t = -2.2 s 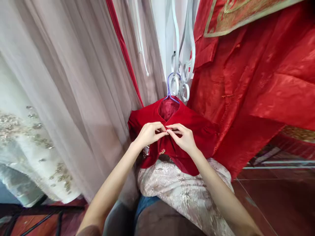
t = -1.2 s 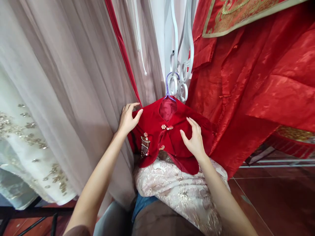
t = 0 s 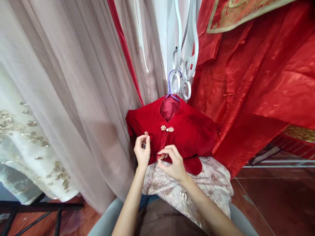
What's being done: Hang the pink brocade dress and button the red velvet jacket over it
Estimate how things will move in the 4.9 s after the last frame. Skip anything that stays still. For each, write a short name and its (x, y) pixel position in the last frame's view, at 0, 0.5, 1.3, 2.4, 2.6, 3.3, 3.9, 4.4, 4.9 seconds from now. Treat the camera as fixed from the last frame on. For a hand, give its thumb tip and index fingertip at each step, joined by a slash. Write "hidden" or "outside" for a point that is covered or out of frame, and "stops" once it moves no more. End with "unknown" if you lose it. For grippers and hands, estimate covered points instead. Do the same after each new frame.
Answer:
left hand: (149, 138)/(147, 137) (144, 136)/(146, 135) (149, 139)/(148, 137) (151, 156)/(150, 154) (151, 157)/(150, 154) (153, 157)/(151, 154) (149, 157)/(147, 155) (153, 155)/(151, 153) (151, 153)/(150, 152)
right hand: (161, 159)/(159, 153) (150, 141)/(147, 137) (154, 139)/(149, 140) (157, 158)/(157, 156) (155, 158)/(153, 156) (156, 155)/(153, 146) stops

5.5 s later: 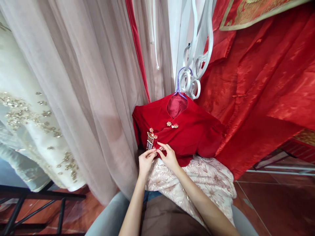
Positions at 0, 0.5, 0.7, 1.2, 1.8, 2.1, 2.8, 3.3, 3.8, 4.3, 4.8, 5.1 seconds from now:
left hand: (156, 153)/(155, 149) (157, 151)/(157, 149) (158, 151)/(158, 151) (159, 152)/(156, 151) (161, 151)/(158, 152) (161, 152)/(159, 153) (142, 146)/(142, 148) (160, 153)/(159, 151) (161, 154)/(159, 154) (153, 137)/(154, 136) (155, 135)/(154, 134) (164, 131)/(160, 125)
right hand: (159, 150)/(157, 143) (159, 152)/(157, 143) (159, 154)/(157, 144) (160, 154)/(157, 145) (161, 155)/(158, 146) (161, 155)/(158, 146) (196, 148)/(195, 146) (165, 164)/(161, 154) (164, 163)/(160, 155) (165, 160)/(165, 159) (167, 160)/(166, 158) (168, 159)/(167, 158)

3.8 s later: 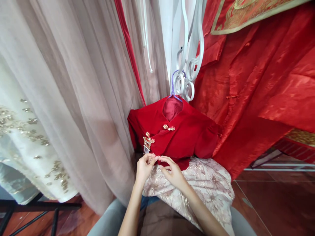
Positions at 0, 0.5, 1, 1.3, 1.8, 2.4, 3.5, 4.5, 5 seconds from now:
red velvet jacket: (173, 134) (174, 134) (174, 134) (175, 135) (176, 134) (178, 134) (167, 125) (136, 156) (136, 156)
pink brocade dress: (192, 184) (192, 184) (192, 184) (192, 184) (192, 184) (192, 184) (192, 184) (186, 176) (188, 183)
left hand: (158, 158)/(156, 157) (150, 141)/(151, 139) (152, 138)/(150, 137) (160, 134)/(156, 128) (171, 129)/(171, 130) (162, 117)/(159, 107) (136, 119)/(134, 121) (127, 122)/(127, 122) (147, 160)/(145, 163)
right hand: (161, 167)/(157, 158) (162, 164)/(162, 163) (164, 164)/(163, 162) (165, 163)/(164, 161) (165, 162)/(165, 161) (166, 137)/(169, 123) (197, 122)/(197, 126) (216, 121)/(215, 120) (214, 145)/(211, 144)

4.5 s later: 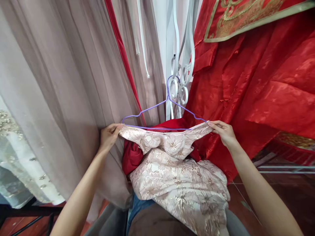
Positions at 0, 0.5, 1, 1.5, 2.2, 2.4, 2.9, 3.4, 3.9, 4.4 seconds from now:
pink brocade dress: (176, 177) (181, 185) (180, 178) (182, 179) (180, 177) stops
left hand: (123, 124)/(123, 125) (142, 162)/(141, 165) (153, 122)/(150, 124) (141, 120)/(139, 121) (143, 123)/(140, 123) (142, 124)/(141, 124) (118, 126)/(117, 127) stops
right hand: (209, 124)/(209, 122) (208, 147)/(205, 146) (214, 133)/(213, 132) (215, 129)/(215, 130) (199, 117)/(198, 118) (192, 118)/(191, 118) (193, 117)/(192, 117) stops

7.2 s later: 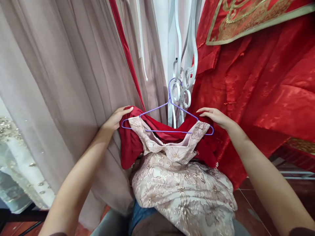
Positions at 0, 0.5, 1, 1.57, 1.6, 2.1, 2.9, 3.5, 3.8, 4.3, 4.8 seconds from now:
red velvet jacket: (165, 133) (160, 135) (159, 134) (163, 133) (163, 133) (168, 126) (169, 127) (172, 126) (175, 126) (182, 131) (182, 133)
left hand: (135, 109)/(135, 111) (137, 111)/(137, 114) (139, 112)/(137, 116) (148, 115)/(146, 118) (148, 115)/(146, 118) (140, 109)/(139, 113) (140, 111)/(142, 111) (138, 113)/(140, 110) (132, 109)/(134, 106) (149, 126)/(150, 127) (154, 135)/(153, 130)
right hand: (199, 115)/(196, 113) (192, 133)/(188, 135) (185, 144)/(185, 142) (204, 119)/(203, 120) (205, 117)/(204, 118) (198, 113)/(203, 104) (216, 115)/(219, 110) (209, 116)/(216, 107) (207, 106)/(213, 115) (171, 133)/(175, 139) (173, 142)/(179, 145)

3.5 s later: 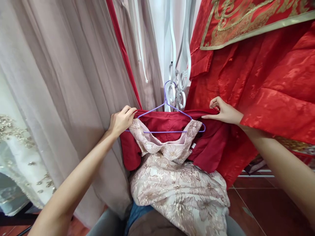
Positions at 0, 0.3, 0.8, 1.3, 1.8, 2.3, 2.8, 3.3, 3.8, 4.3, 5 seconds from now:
red velvet jacket: (166, 125) (167, 125) (174, 130) (175, 132) (172, 135) (170, 136) (169, 142) (167, 141) stops
left hand: (136, 113)/(137, 111) (130, 109)/(132, 107) (146, 126)/(146, 126) (151, 134)/(150, 130) (137, 144)/(138, 142) (160, 139)/(158, 141) (159, 143)/(157, 141) (160, 144)/(161, 140) (171, 148)/(166, 144) (165, 143)/(166, 143) (163, 140)/(166, 139)
right hand: (202, 116)/(209, 108) (200, 108)/(206, 116) (166, 132)/(170, 138) (168, 141)/(174, 144) (174, 135)/(180, 138) (175, 140)/(180, 136) (169, 147)/(167, 140) (169, 142)/(165, 141) (169, 141)/(163, 139) (169, 139)/(162, 136) (168, 138)/(164, 134)

